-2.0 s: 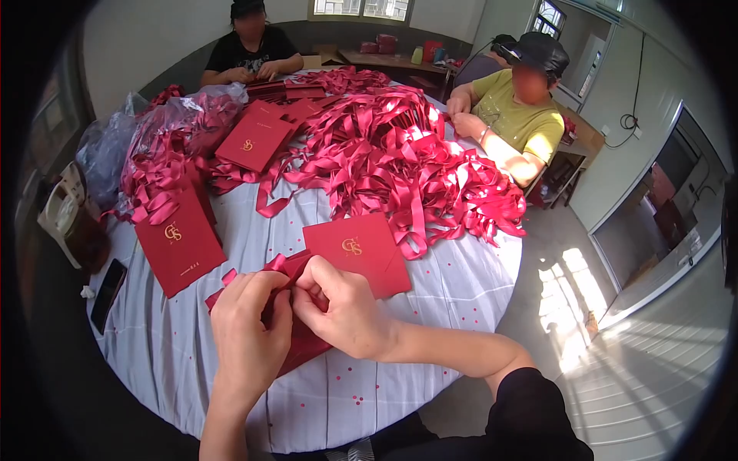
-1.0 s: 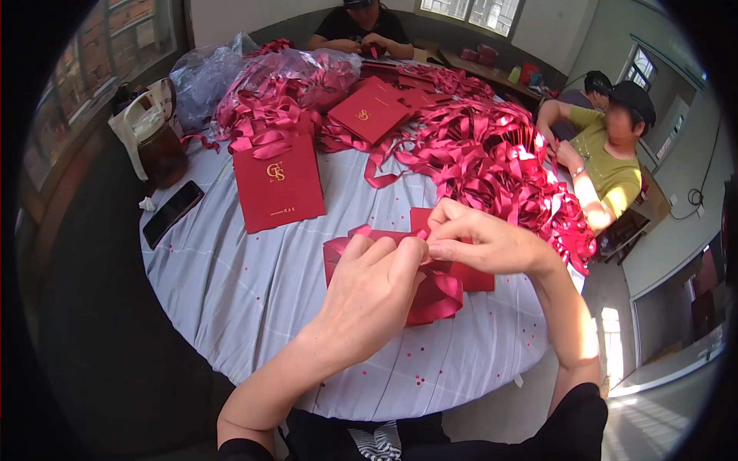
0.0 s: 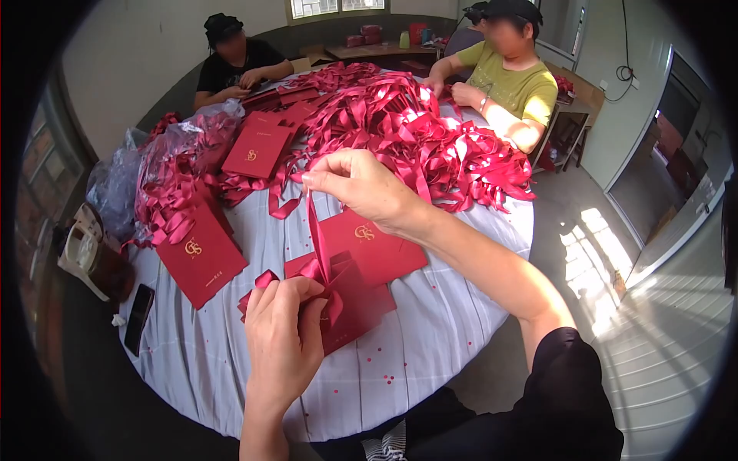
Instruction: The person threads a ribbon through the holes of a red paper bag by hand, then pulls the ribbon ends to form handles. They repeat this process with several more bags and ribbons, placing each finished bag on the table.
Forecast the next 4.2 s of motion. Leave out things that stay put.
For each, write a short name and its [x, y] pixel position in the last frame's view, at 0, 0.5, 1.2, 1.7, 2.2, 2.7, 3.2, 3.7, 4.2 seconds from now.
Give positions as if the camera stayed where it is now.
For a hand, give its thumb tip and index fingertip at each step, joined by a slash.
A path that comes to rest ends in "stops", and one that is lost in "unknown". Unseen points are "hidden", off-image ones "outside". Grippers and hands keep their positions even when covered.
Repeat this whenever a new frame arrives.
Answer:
red paper bag with gold logo: [340, 305] [337, 318] [351, 310] [347, 325] [328, 310] [331, 317] [333, 343] [337, 351] [336, 356]
red satin ribbon: [319, 248] [293, 268] [295, 242] [311, 224] [314, 297] [322, 295] [319, 322] [318, 323] [312, 322]
left hand: [312, 300]/[312, 295] [314, 305]/[297, 287] [321, 297]/[303, 282] [315, 292]/[302, 276] [243, 252]/[258, 282] [287, 267]/[284, 256] [262, 259]/[240, 230] [246, 255]/[238, 228] [251, 257]/[234, 236]
right hand: [304, 183]/[304, 194] [297, 254]/[335, 276] [291, 265]/[301, 262] [300, 246]/[319, 252] [327, 236]/[348, 247] [326, 241]/[345, 250] [318, 271]/[332, 270] [315, 281]/[329, 279] [313, 286]/[326, 282]

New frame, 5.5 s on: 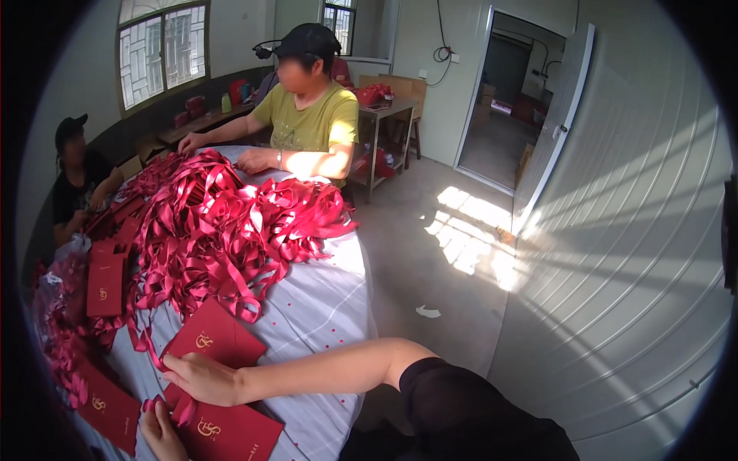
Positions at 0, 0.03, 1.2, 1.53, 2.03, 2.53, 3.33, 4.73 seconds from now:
red paper bag with gold logo: [225, 432] [226, 431] [246, 434] [241, 430] [243, 437] [242, 430] [244, 423] [248, 431]
red satin ribbon: [182, 409] [183, 408] [200, 408] [193, 387] [188, 366] [180, 402] [180, 401] [184, 405]
left hand: [159, 402]/[163, 401] [159, 402]/[163, 401] [182, 404]/[186, 405] [176, 404]/[170, 401] [171, 411]/[170, 404] [180, 409]/[185, 407] [189, 403]/[190, 410] [186, 415]/[187, 399]
right hand: [168, 379]/[175, 373] [167, 376]/[175, 371] [169, 329]/[177, 349] [175, 338]/[179, 325] [203, 430]/[191, 422] [206, 410]/[197, 405] [206, 408]/[205, 405] [203, 413]/[204, 408]

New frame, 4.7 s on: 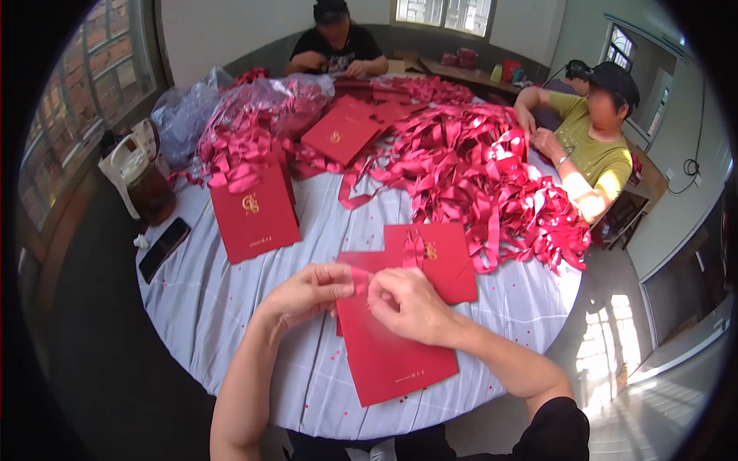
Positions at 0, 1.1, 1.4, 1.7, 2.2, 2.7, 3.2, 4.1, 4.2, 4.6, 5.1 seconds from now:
red paper bag with gold logo: [397, 346] [377, 348] [364, 346] [367, 344] [390, 348] [399, 351] [394, 341] [399, 332] [395, 328] [398, 339] [402, 352]
red satin ribbon: [361, 280] [341, 271] [319, 261] [326, 266] [327, 278] [329, 284] [361, 275] [373, 296] [371, 303] [397, 296] [403, 303]
left hand: [352, 288]/[365, 277] [334, 287]/[341, 273] [318, 270]/[317, 256] [340, 273]/[334, 273] [352, 270]/[344, 268] [351, 277]/[345, 264] [348, 291]/[341, 276] [371, 304]/[370, 285] [368, 302]/[367, 284] [383, 292]/[374, 264] [401, 313]/[379, 261]
right hand: [375, 301]/[381, 298] [361, 300]/[366, 299] [353, 303]/[357, 293] [343, 298]/[347, 289] [338, 293]/[353, 270] [342, 288]/[352, 276] [373, 271]/[378, 261] [384, 264]/[392, 269] [386, 256]/[398, 263] [397, 261]/[407, 295] [391, 280]/[391, 290]

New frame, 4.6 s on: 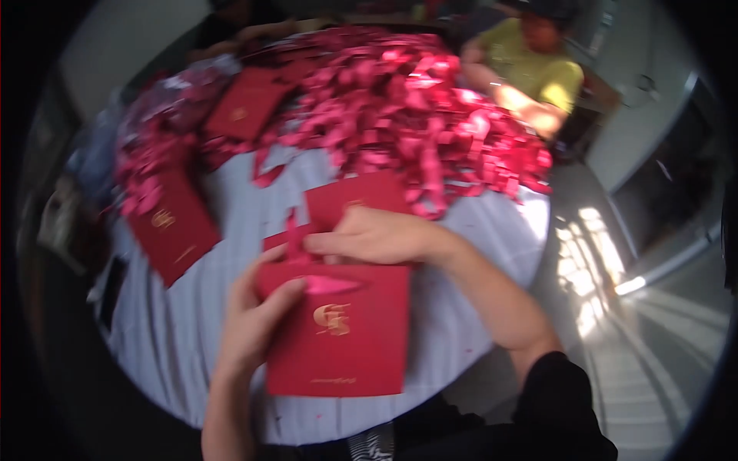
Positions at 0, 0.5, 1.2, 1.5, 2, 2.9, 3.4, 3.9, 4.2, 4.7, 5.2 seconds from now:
red paper bag with gold logo: [337, 328] [344, 346] [362, 357] [367, 359] [372, 361] [371, 347] [317, 299] [328, 308] [326, 303] [314, 349] [151, 244]
red satin ribbon: [321, 280] [328, 287] [348, 286] [344, 289] [346, 283] [331, 274] [292, 257] [282, 254] [284, 251] [290, 293] [126, 209]
left hand: [300, 282]/[287, 249] [328, 300]/[291, 244] [343, 310]/[334, 297] [345, 309]/[337, 298] [350, 313]/[345, 299] [332, 303]/[333, 282] [262, 268]/[263, 254] [268, 273]/[268, 263] [266, 270]/[266, 258] [187, 252]/[207, 252] [63, 220]/[68, 208]
right hand: [306, 241]/[334, 274] [303, 266]/[311, 276] [305, 212]/[295, 215] [317, 200]/[292, 207] [328, 182]/[302, 194] [336, 163]/[321, 164] [331, 174]/[331, 240] [304, 211]/[316, 225] [306, 207]/[323, 222] [306, 248]/[301, 249] [136, 170]/[165, 158]

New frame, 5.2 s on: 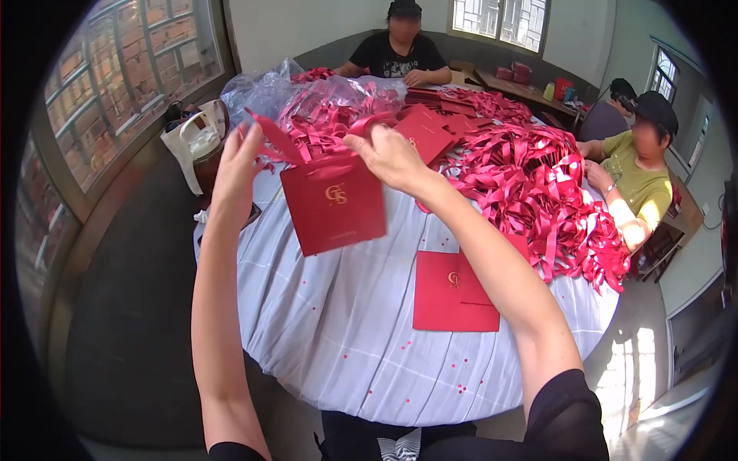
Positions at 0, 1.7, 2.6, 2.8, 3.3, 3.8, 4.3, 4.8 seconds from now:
red paper bag with gold logo: [490, 274] [472, 268] [379, 175] [351, 214] [454, 294] [453, 300] [452, 293] [452, 269]
red paper bag with gold logo: [453, 294] [453, 294] [453, 294] [430, 290] [450, 237] [434, 231] stops
left hand: [258, 137]/[257, 132] [452, 223]/[454, 193] [318, 174]/[309, 166] [288, 214]/[284, 204] [423, 283]/[428, 274] [430, 280]/[434, 266] [426, 286]/[429, 273] [416, 260]/[419, 252]
right hand: [352, 145]/[373, 148] [486, 242]/[486, 207] [464, 320]/[458, 262] [450, 336]/[442, 282] [498, 237]/[499, 220] [470, 288]/[468, 268] [472, 293]/[470, 280] [552, 213]/[550, 207]

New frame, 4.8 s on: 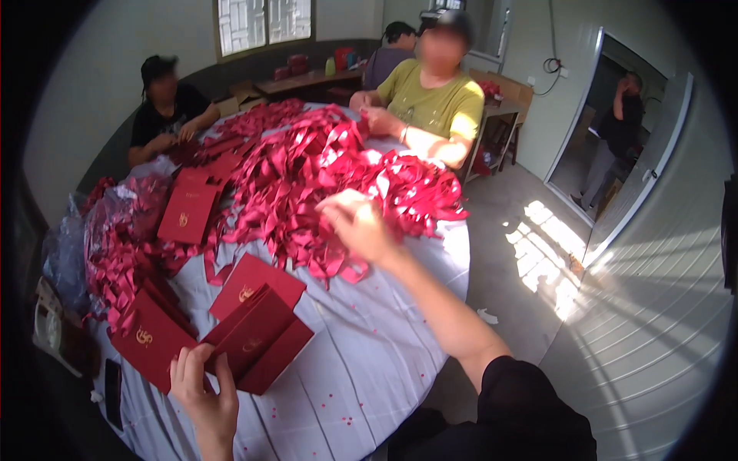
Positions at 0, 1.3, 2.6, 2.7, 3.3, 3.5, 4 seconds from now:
red paper bag with gold logo: [256, 340] [251, 345] [247, 344] [248, 344] [254, 326] [260, 320] [267, 326]
red satin ribbon: hidden [293, 299] [251, 347] [251, 347] [290, 320] [307, 324] [304, 309]
left hand: [217, 359]/[211, 355] [205, 358]/[199, 348] [221, 352]/[214, 335] [222, 353]/[214, 336] [224, 360]/[218, 346] [227, 359]/[222, 344] [229, 361]/[225, 343]
right hand: [328, 209]/[324, 205] [268, 279]/[266, 286] [235, 348]/[250, 347] [236, 349]/[250, 349] [238, 353]/[252, 355] [243, 352]/[255, 354] [240, 353]/[248, 343]

